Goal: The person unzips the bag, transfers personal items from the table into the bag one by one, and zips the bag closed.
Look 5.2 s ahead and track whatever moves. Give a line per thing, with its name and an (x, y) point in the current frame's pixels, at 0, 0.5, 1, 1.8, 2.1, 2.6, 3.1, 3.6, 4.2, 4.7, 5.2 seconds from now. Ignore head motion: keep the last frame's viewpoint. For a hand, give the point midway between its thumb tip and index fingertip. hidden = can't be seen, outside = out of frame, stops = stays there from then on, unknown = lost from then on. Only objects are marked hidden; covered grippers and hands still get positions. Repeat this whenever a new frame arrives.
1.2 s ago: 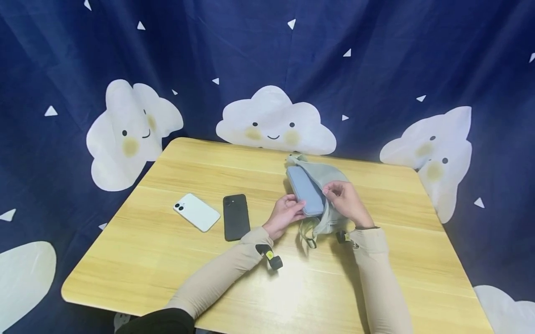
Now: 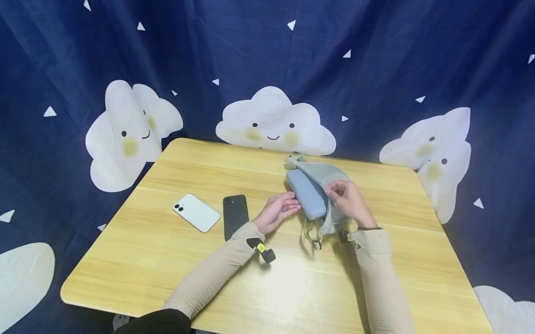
left hand: (293, 196) (293, 195) (293, 193) (296, 190) (297, 189) (300, 187) (305, 187) (301, 182) (301, 179) (295, 177) (261, 174)

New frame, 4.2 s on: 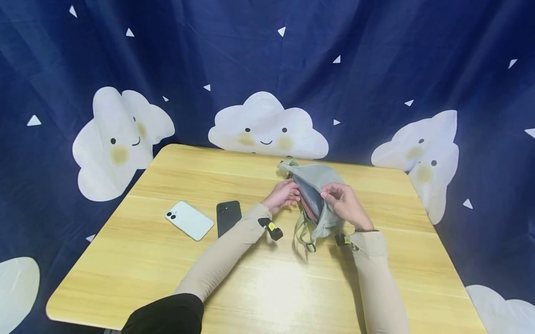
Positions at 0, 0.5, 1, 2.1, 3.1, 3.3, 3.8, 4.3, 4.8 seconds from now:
left hand: (294, 183) (289, 181) (255, 179) (167, 201) (174, 219) stops

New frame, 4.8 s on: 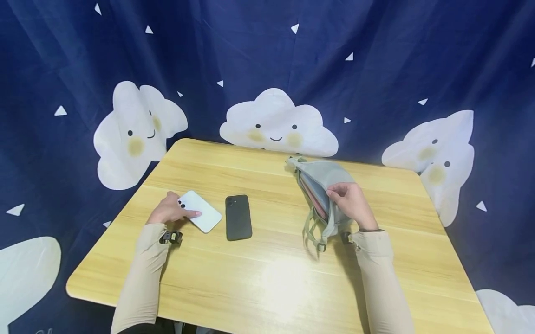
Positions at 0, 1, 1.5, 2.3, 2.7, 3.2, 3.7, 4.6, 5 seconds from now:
white smartphone: (200, 211) (193, 201) (195, 200) (197, 199) (204, 195) (215, 191) (223, 187) (243, 184) (254, 184)
left hand: (186, 209) (180, 198) (180, 197) (181, 193) (191, 191) (201, 186) (208, 183) (229, 178) (240, 179)

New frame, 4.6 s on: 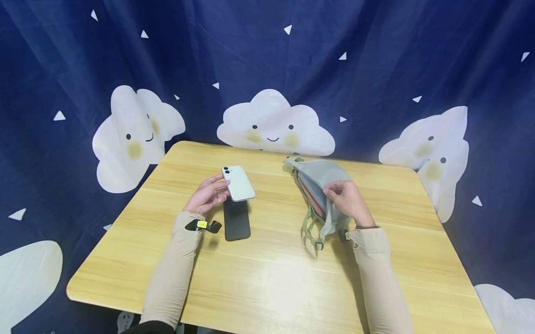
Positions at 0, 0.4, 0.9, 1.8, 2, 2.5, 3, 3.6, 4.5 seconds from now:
white smartphone: (239, 184) (249, 184) (259, 186) (276, 190) (280, 191) (293, 193) (300, 193) (306, 192) (309, 190)
left hand: (226, 179) (237, 180) (247, 182) (265, 186) (269, 188) (282, 188) (289, 188) (294, 187) (299, 186)

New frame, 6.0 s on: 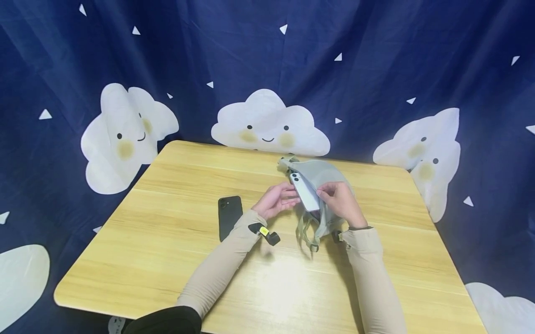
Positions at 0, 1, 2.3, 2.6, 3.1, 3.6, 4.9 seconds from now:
left hand: (294, 188) (293, 186) (298, 185) (300, 184) (303, 184) (300, 184) (228, 198)

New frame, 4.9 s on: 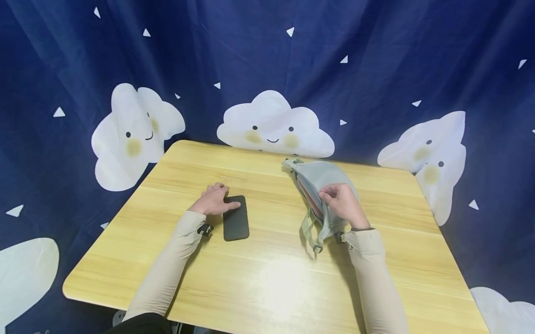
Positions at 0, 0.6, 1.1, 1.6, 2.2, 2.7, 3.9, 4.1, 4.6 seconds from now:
left hand: (232, 197) (230, 208) (229, 210) (228, 207) (228, 206) stops

